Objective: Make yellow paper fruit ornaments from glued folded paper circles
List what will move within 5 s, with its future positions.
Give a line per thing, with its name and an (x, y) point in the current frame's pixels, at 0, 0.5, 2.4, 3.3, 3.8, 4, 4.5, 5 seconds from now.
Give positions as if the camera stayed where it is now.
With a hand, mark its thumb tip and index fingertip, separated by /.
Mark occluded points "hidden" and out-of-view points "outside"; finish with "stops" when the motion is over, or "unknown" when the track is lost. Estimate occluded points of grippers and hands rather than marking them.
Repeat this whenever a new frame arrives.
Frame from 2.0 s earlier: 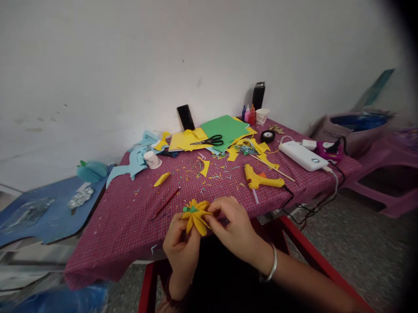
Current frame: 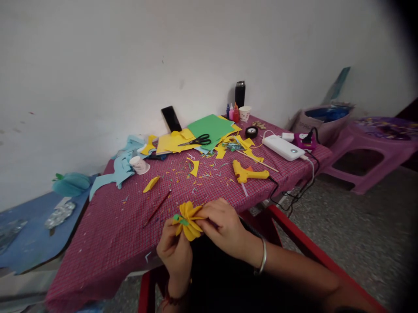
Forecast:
yellow paper fruit ornament with green stem: (189, 221) (184, 218) (183, 234) (200, 247) (201, 243) (202, 249) (201, 246) (206, 244)
left hand: (187, 225)/(184, 231) (184, 218)/(183, 210) (182, 234)/(178, 241) (193, 251)/(196, 255) (197, 243)/(197, 246) (194, 247)/(195, 246) (196, 247)/(196, 258) (189, 255)/(197, 240)
right hand: (198, 220)/(195, 222) (195, 228)/(194, 223) (204, 234)/(195, 239) (201, 245)/(205, 251) (202, 236)/(208, 242) (204, 239)/(208, 247) (206, 241)/(208, 248) (204, 231)/(207, 230)

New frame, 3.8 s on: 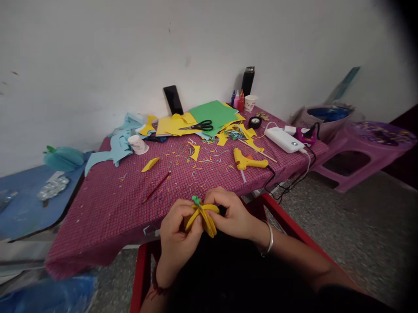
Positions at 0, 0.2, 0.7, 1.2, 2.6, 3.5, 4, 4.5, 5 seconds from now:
yellow paper fruit ornament with green stem: (202, 217) (203, 221) (202, 219) (207, 217) (203, 212) (202, 203) (204, 207) (203, 213) (206, 208)
left hand: (198, 216)/(199, 219) (195, 220)/(197, 218) (197, 220)/(197, 229) (192, 224)/(199, 213) (196, 211)/(201, 215) (198, 206)/(204, 208) (193, 208)/(199, 209) (197, 210)/(198, 212) (205, 204)/(200, 211)
right hand: (204, 210)/(210, 216) (206, 213)/(209, 220) (207, 215)/(209, 220) (206, 206)/(207, 206) (209, 209)/(210, 215) (208, 207)/(213, 207) (217, 186)/(208, 178) (206, 212)/(210, 212) (206, 203)/(210, 201)

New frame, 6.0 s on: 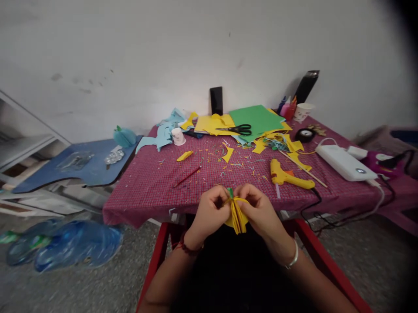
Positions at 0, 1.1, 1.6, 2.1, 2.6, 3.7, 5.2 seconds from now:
yellow paper fruit ornament with green stem: (236, 213) (219, 204) (226, 189) (226, 187) (225, 189) (218, 184) (155, 155)
left hand: (233, 204)/(225, 208) (225, 198)/(217, 197) (231, 198)/(225, 197) (212, 182)/(224, 194) (223, 194)/(216, 188) (213, 191)/(212, 191) (138, 162)/(136, 158)
right hand: (236, 203)/(243, 203) (235, 201)/(238, 202) (234, 190)/(232, 197) (229, 188)/(225, 196) (231, 189)/(226, 193) (246, 188)/(241, 198) (244, 181)/(243, 189)

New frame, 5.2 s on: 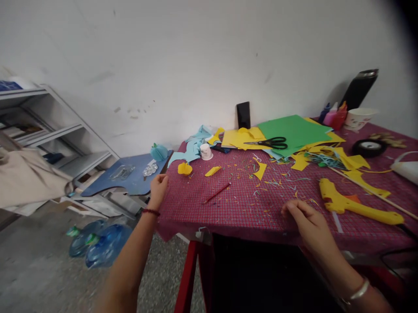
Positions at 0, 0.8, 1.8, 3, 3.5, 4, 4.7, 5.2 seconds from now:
yellow paper fruit ornament with green stem: (185, 169) (186, 169) (229, 194) (237, 202) (250, 224) (270, 274) (265, 299) (268, 304)
left hand: (171, 175)/(169, 172) (183, 160)/(181, 159) (223, 200)/(223, 202) (230, 207)/(231, 209) (245, 225)/(253, 229) (263, 268)/(264, 286) (259, 289)/(258, 305) (259, 295)/outside
right hand: (287, 204)/(285, 212) (283, 206)/(284, 214) (247, 202)/(246, 193) (255, 209)/(257, 211) (262, 228)/(259, 233) (278, 272)/(285, 281) (268, 290)/(280, 306) (269, 294)/(281, 307)

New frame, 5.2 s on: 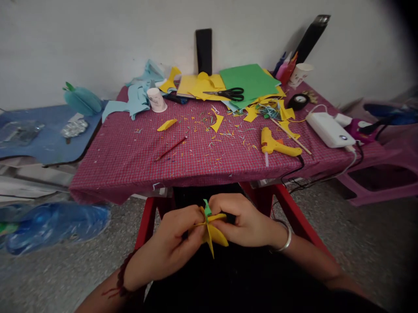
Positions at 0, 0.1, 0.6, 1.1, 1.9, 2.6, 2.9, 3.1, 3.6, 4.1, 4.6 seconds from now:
yellow paper fruit ornament with green stem: (210, 227) (212, 230) (216, 226) (215, 234) (212, 210) (209, 196) (207, 196) (204, 200) (200, 194) (202, 193) (205, 197)
left hand: (202, 225)/(202, 240) (203, 228)/(201, 244) (207, 227)/(203, 245) (209, 228)/(206, 245) (206, 209)/(206, 212) (187, 196)/(196, 198) (196, 207)/(203, 200) (196, 200)/(198, 206) (199, 203)/(200, 214) (201, 203)/(203, 215) (201, 205)/(198, 218)
right hand: (210, 222)/(218, 227) (210, 225)/(219, 230) (218, 222)/(223, 230) (217, 221)/(227, 240) (217, 203)/(222, 213) (214, 200)/(216, 207) (213, 199)/(214, 207) (211, 202)/(211, 209) (210, 209)/(209, 208) (210, 200)/(210, 210) (214, 194)/(216, 206)

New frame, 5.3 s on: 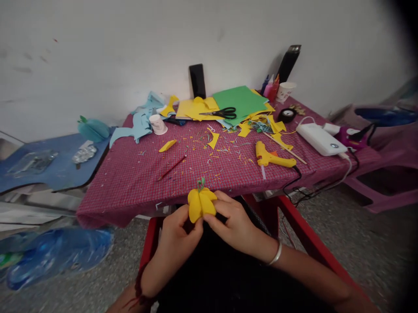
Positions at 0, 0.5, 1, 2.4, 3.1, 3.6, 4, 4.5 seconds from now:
yellow paper fruit ornament with green stem: (202, 202) (200, 199) (197, 200) (191, 204) (197, 206) (195, 209) (191, 208) (186, 208)
left hand: (198, 217)/(202, 214) (196, 212)/(199, 212) (193, 208)/(200, 209) (186, 208)/(187, 206) (190, 212)/(195, 215) (191, 215)/(195, 223) (187, 214)/(187, 218) (186, 213)/(186, 217)
right hand: (206, 214)/(211, 222) (207, 212)/(206, 222) (209, 216)/(208, 217) (210, 213)/(208, 216) (204, 208)/(202, 212) (201, 213)/(200, 220) (201, 213)/(200, 220) (211, 215)/(209, 216)

